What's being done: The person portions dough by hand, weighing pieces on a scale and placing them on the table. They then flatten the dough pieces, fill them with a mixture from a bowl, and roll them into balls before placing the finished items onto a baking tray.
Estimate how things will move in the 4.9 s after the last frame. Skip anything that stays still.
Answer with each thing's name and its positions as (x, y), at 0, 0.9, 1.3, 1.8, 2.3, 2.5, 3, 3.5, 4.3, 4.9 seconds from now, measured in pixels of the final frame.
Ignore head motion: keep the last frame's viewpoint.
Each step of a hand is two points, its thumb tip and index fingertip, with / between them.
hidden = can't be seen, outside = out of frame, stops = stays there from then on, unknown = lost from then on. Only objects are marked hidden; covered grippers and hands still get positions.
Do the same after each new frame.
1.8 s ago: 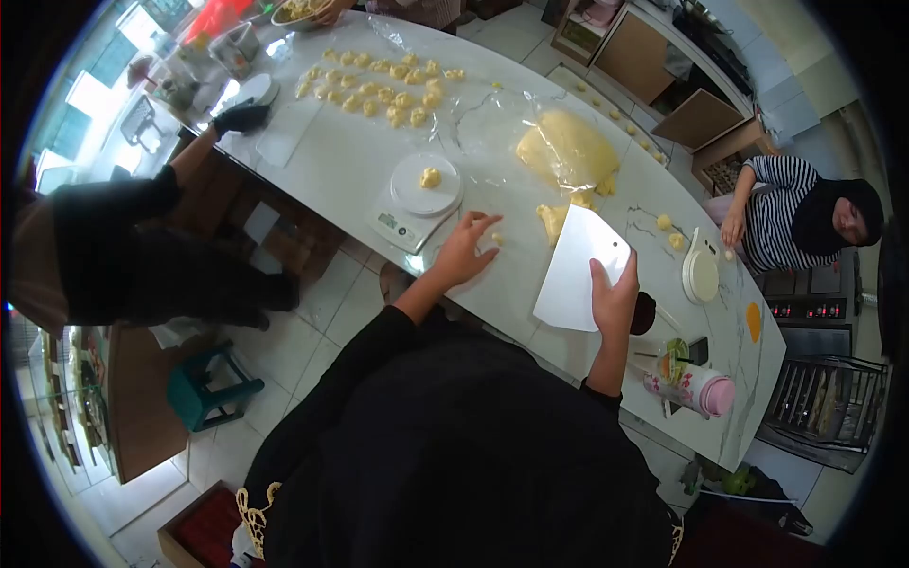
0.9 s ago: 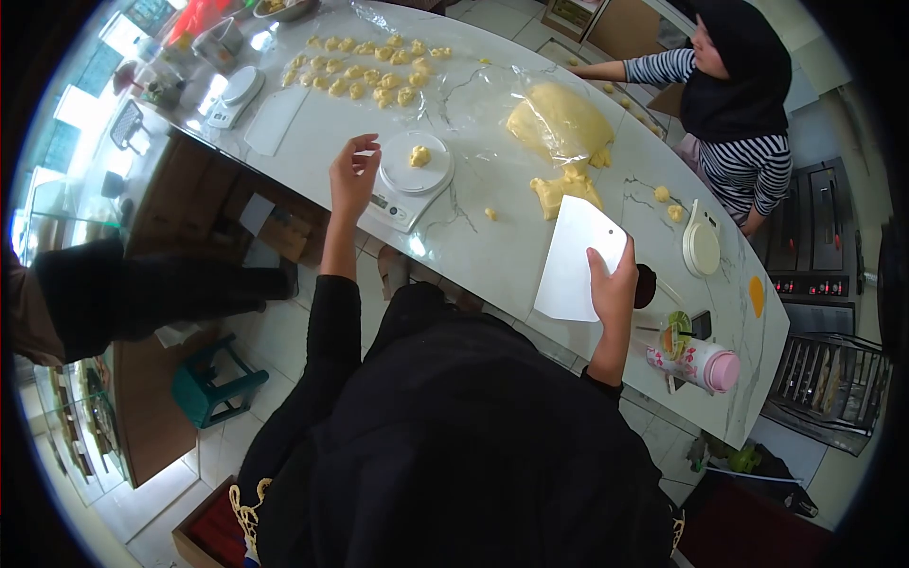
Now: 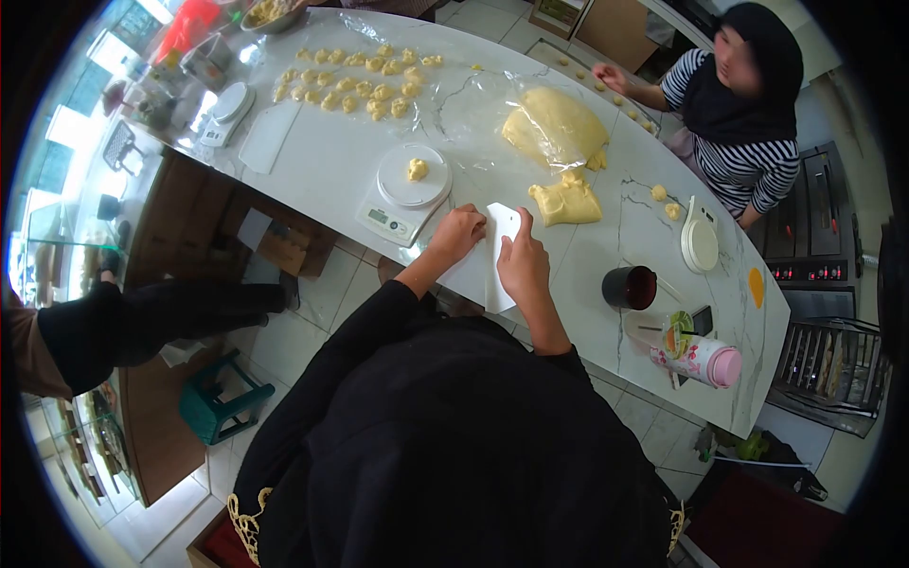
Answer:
white plastic dough scraper: (500, 256) (530, 252) (540, 240) (537, 231) (550, 251) (561, 262) (530, 228) (435, 90) (324, 114) (389, 76)
small yellow dough piece: (416, 169) (416, 169) (416, 169) (416, 169) (416, 169) (416, 169) (423, 172) (346, 129) hidden hidden
left hand: (481, 228)/(481, 225) (421, 156)/(414, 156) (414, 150)/(400, 139) (344, 196)/(339, 186) (363, 170)/(359, 159) (385, 157)/(380, 141) (418, 178)/(429, 165) (339, 117)/(348, 114) (379, 24)/(386, 23) (247, 49)/(237, 43)
right hand: (506, 236)/(523, 208) (541, 240)/(565, 214) (553, 227)/(574, 203) (553, 212)/(569, 184) (567, 236)/(582, 209) (579, 251)/(595, 225) (551, 215)/(566, 195) (450, 74)/(445, 79) (349, 116)/(344, 108) (399, 72)/(408, 71)

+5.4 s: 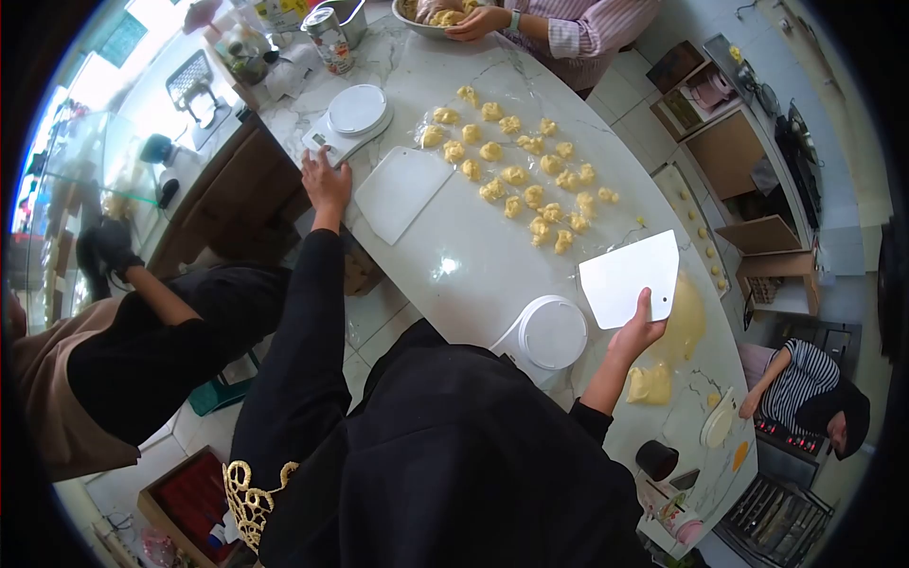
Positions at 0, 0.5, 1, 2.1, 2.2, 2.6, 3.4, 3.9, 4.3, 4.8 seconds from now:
white plastic dough scraper: (629, 280) (631, 305) (626, 305) (654, 411) (655, 408) (661, 374) (653, 355) stops
small yellow dough piece: (430, 136) (430, 136) (430, 136) (430, 136) (430, 136) (430, 136) (430, 136) (405, 104) (362, 103) (362, 107)
left hand: (344, 160)/(326, 142) (345, 161)/(330, 146) (346, 160)/(329, 145) (420, 146)/(406, 132) (423, 140)/(407, 130) (423, 118)/(416, 113) (424, 97)/(432, 102) (410, 100)/(404, 95) (376, 105)/(349, 81) (274, 97)/(234, 115)
right hand: (647, 286)/(659, 280) (647, 313)/(656, 307) (643, 314)/(651, 308) (666, 425)/(671, 422) (668, 423)/(674, 419) (673, 389)/(675, 388) (664, 370)/(666, 370) (664, 368)/(667, 368) stops

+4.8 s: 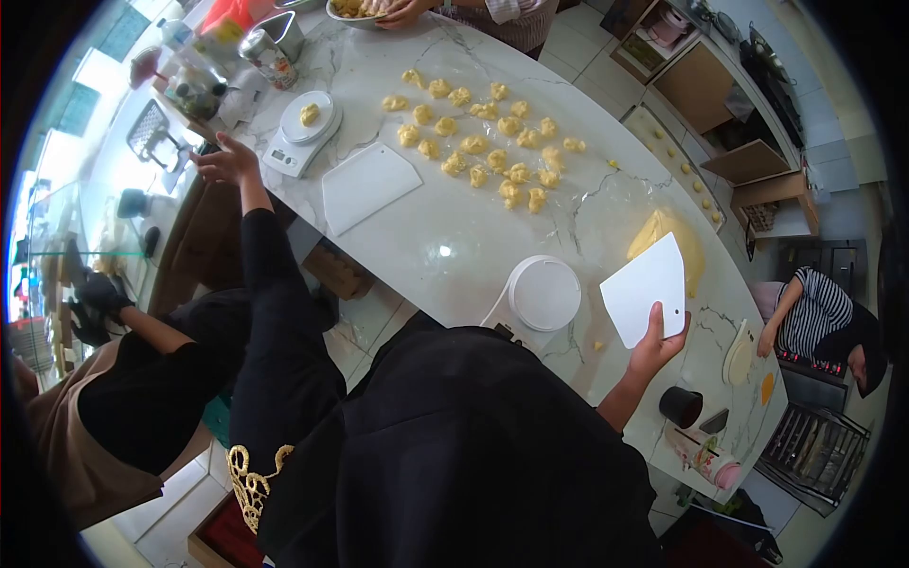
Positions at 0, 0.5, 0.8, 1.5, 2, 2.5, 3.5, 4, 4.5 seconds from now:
white plastic dough scraper: (645, 290) (643, 283) (643, 283) (642, 285) (642, 283) (646, 293) (661, 336) (662, 398) (656, 403)
small yellow dough piece: (310, 114) (310, 114) (310, 114) (295, 104) (341, 111) (386, 120) (387, 130) stops
left hand: (222, 126)/(191, 152) (219, 138)/(190, 166) (244, 123)/(208, 140) (309, 105)/(308, 100) (380, 129)/(388, 117) (392, 124)/(393, 112) (388, 188)/(366, 165) (560, 297)/(564, 289) (612, 363)/(620, 356)

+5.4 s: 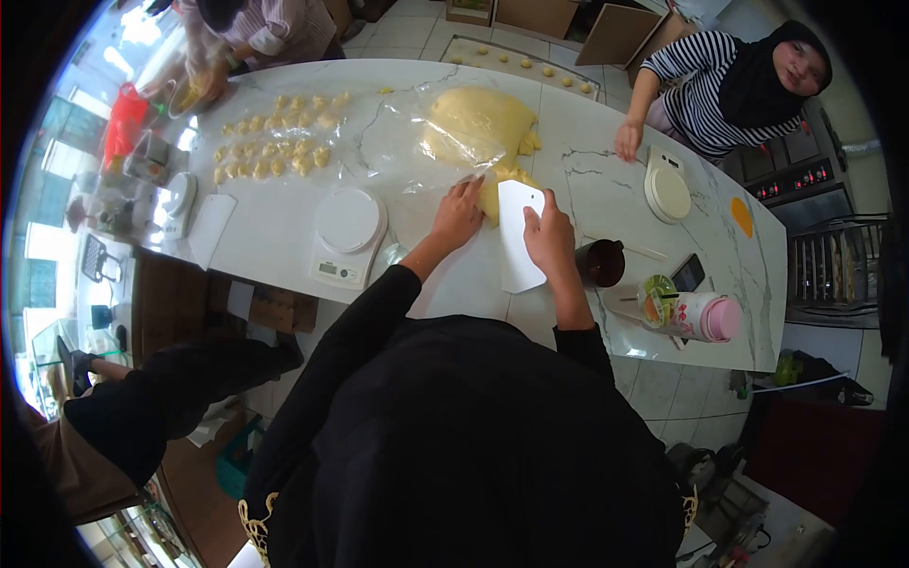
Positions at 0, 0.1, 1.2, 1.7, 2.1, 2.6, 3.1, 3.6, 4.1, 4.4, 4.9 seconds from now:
white plastic dough scraper: (520, 236) (512, 228) (523, 248) (479, 273) stops
small yellow dough piece: hidden (486, 201) (420, 219) (360, 220) stops
small yellow dough piece: (321, 156) (321, 156) (321, 156) (321, 156) (321, 156) (318, 157) (347, 148) (607, 169) stops
small yellow dough piece: hidden hidden hidden hidden (289, 164) (289, 164) (279, 170) (269, 177) (314, 187) (435, 180) (512, 173)
left hand: (480, 200)/(481, 181) (484, 200)/(489, 183) (421, 225)/(420, 213) (355, 220)/(337, 192) (301, 190)/(296, 169) (261, 155)/(258, 154) (303, 163)/(293, 152) (272, 174)/(271, 175) (319, 193)/(304, 183) (381, 189)/(377, 164) (271, 184)/(265, 189)
right hand: (527, 207)/(541, 192) (519, 199)/(534, 184) (538, 227)/(551, 216) (490, 243)/(503, 225) (401, 184)/(404, 166) (322, 157)/(318, 143) (346, 148)/(352, 137) (604, 161)/(613, 159) (542, 107)/(559, 92) (432, 175)/(433, 157) (581, 175)/(585, 170)

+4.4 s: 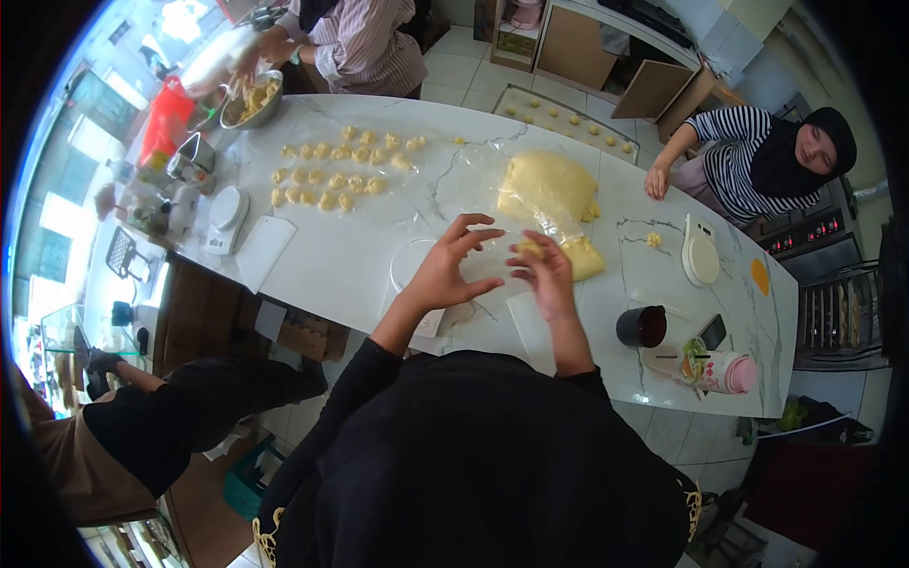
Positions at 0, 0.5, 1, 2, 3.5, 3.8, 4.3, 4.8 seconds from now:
small yellow dough piece: (530, 250) (589, 247) (633, 245) (633, 245) hidden hidden hidden hidden
small yellow dough piece: hidden hidden hidden hidden (325, 252) (415, 221) (629, 223) (657, 250)
left hand: (492, 257)/(493, 233) (340, 219)/(332, 222) (348, 201)/(344, 186) (350, 196)/(344, 198) (341, 247)/(331, 231) (417, 232)/(413, 200) (481, 241)/(471, 185) (370, 229)/(360, 200)
right hand: (530, 246)/(529, 227) (631, 243)/(634, 238) (432, 200)/(422, 189) (352, 188)/(358, 174) (626, 221)/(639, 206) (623, 211)/(642, 197) (637, 211)/(639, 202) (680, 239)/(688, 239)

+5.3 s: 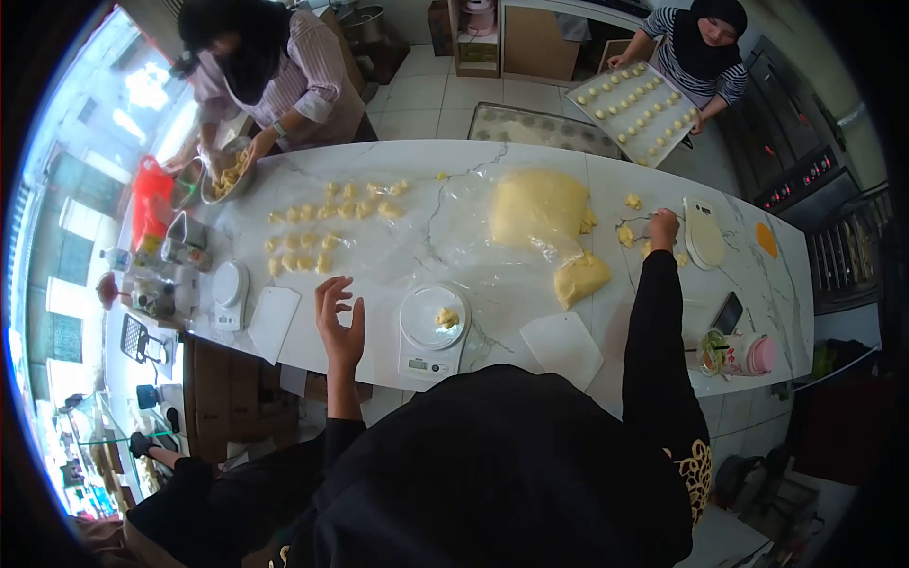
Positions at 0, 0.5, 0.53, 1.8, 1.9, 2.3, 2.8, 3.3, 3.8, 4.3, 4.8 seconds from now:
small yellow dough piece: hidden (326, 242) (326, 242) hidden hidden hidden (334, 295) (380, 292) (392, 316) (410, 289) (446, 276)
small yellow dough piece: (389, 210) (389, 210) (389, 210) hidden hidden hidden (549, 190) (666, 222) (659, 192) stops
left hand: (358, 298)/(350, 278) (352, 292)/(347, 299) (356, 289)/(351, 299) (343, 250)/(332, 227) (346, 249)/(337, 229) (333, 240)/(334, 230) (325, 287)/(337, 276) (370, 285)/(381, 273) (384, 308)/(390, 295) (403, 282)/(411, 270) (434, 277)/(444, 259)
right hand: (663, 211)/(667, 207) (490, 210)/(482, 205) (472, 221)/(463, 220) (363, 209)/(370, 192) (356, 213)/(363, 191) (355, 209)/(363, 202) (560, 190)/(553, 193) (667, 207)/(668, 214) (665, 177)/(668, 180) (661, 215)/(664, 217) (668, 191)/(664, 187)

